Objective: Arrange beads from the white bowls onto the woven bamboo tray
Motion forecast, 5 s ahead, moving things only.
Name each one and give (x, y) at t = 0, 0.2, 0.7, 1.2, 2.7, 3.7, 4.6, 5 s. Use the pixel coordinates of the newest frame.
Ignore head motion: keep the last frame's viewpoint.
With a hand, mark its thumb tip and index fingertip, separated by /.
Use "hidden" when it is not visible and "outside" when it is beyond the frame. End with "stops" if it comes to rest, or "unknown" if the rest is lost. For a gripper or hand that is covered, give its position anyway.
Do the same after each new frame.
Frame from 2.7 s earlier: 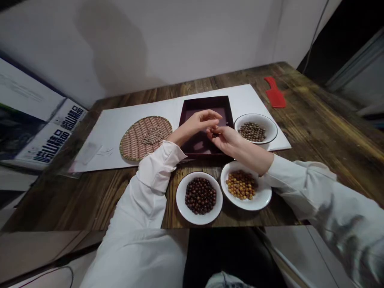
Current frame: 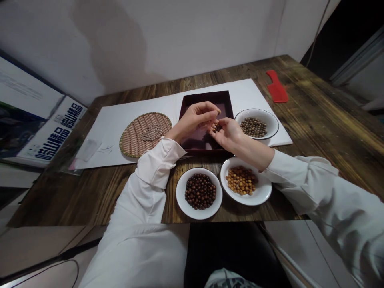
dark brown bead: hidden (215, 127) (202, 158) (205, 163) hidden (176, 172) (198, 186) hidden
left hand: (221, 110)/(217, 113) (216, 125)/(216, 127) (203, 161)/(205, 160) (205, 162)/(208, 163) (213, 153)/(218, 156) (178, 171)/(177, 172) (199, 186)/(198, 184) (208, 163)/(211, 157)

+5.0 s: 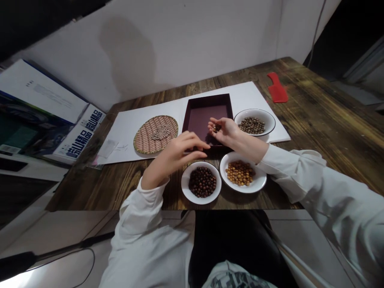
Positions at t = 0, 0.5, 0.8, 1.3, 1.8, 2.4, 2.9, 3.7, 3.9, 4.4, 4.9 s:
handful of mixed beads: (217, 128) (213, 129) (211, 130) (211, 131) (212, 130) (211, 131) (211, 131) (211, 131) (212, 130) (209, 131) (209, 132)
dark brown bead: hidden hidden hidden (210, 134) (216, 148) (210, 159) (209, 167) hidden hidden hidden hidden
left hand: (207, 154)/(210, 149) (208, 133)/(211, 126) (208, 135)/(210, 133) (208, 135)/(208, 134) (216, 150)/(215, 149) (210, 161)/(211, 160) (212, 165)/(214, 166) (213, 152)/(218, 153) (210, 136)/(210, 139) (203, 135)/(205, 133) (203, 137)/(206, 136)
right hand: (215, 122)/(216, 116) (210, 123)/(212, 117) (208, 124)/(209, 120) (207, 125)/(210, 121) (209, 127)/(204, 122) (210, 127)/(205, 122) (210, 127)/(205, 121) (210, 127)/(205, 121) (211, 126)/(208, 120) (208, 126)/(203, 122) (206, 128)/(203, 124)

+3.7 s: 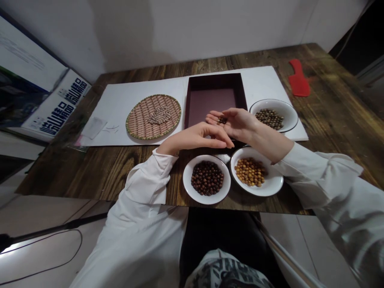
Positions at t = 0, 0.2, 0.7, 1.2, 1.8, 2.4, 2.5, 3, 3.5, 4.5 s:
amber wooden bead: hidden hidden hidden hidden (216, 129) (238, 149) (237, 152) (235, 160) hidden hidden
left hand: (228, 146)/(232, 147) (226, 126)/(223, 129) (212, 123)/(215, 121) (212, 126)/(214, 125) (213, 128)/(214, 129) (237, 149)/(237, 149) (238, 152)/(237, 153) (235, 159)/(236, 158) (235, 159)/(235, 160) (221, 127)/(219, 129)
right hand: (222, 114)/(217, 107) (223, 114)/(220, 106) (220, 114)/(215, 108) (217, 116)/(214, 110) (217, 117)/(214, 111) (217, 115)/(210, 112) (217, 116)/(211, 112) (218, 115)/(210, 113) (217, 116)/(210, 113) (220, 114)/(214, 109)

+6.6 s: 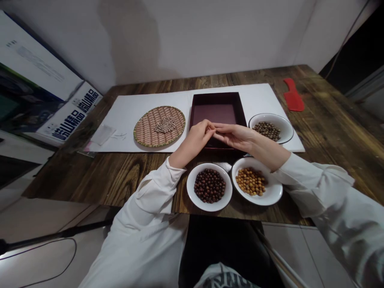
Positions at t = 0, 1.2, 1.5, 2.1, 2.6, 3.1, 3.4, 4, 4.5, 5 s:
handful of mixed beads: (221, 133) (220, 130) (219, 131) (219, 131) (219, 131) (219, 130) (236, 137) (237, 142) stops
pale wooden bead: (215, 130) (176, 122) (177, 123) (174, 120) hidden hidden hidden hidden hidden hidden
left hand: (213, 131)/(214, 131) (175, 122)/(177, 124) (176, 122)/(177, 124) (174, 120)/(176, 121) (196, 120)/(197, 118) (200, 123)/(202, 127) stops
right hand: (216, 130)/(209, 121) (224, 124)/(216, 120) (222, 124)/(215, 120) (220, 125)/(213, 122) (218, 126)/(210, 122) (219, 124)/(210, 121) (230, 114)/(219, 110) (312, 71)/(296, 64) (333, 64)/(310, 55) (313, 74)/(291, 77)

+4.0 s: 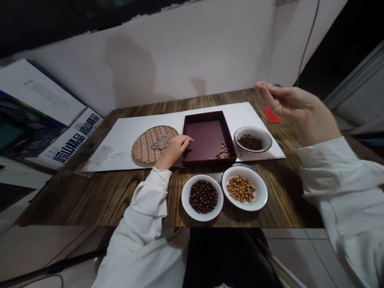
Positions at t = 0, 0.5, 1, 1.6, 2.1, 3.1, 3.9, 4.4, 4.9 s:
small bunch of striped beads: hidden hidden hidden hidden (251, 139) (215, 144) (220, 137) hidden hidden
right hand: (273, 94)/(260, 91) (286, 89)/(269, 84) (273, 97)/(259, 99) (265, 120)/(253, 124) (250, 130)/(245, 136) (211, 140)/(201, 144) (223, 140)/(209, 138) (234, 142)/(221, 145) (238, 157)/(226, 165)

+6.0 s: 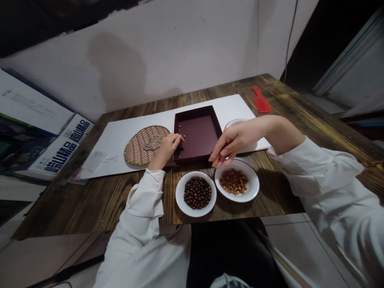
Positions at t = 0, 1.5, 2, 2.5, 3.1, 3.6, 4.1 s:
dark brown bead: hidden hidden hidden (208, 171) (198, 170) (194, 182) hidden
right hand: (220, 159)/(209, 163) (217, 174)/(226, 174) (212, 174)/(224, 174) (211, 169)/(209, 176) (198, 173)/(200, 171) (193, 185)/(197, 184) (190, 187)/(183, 185)

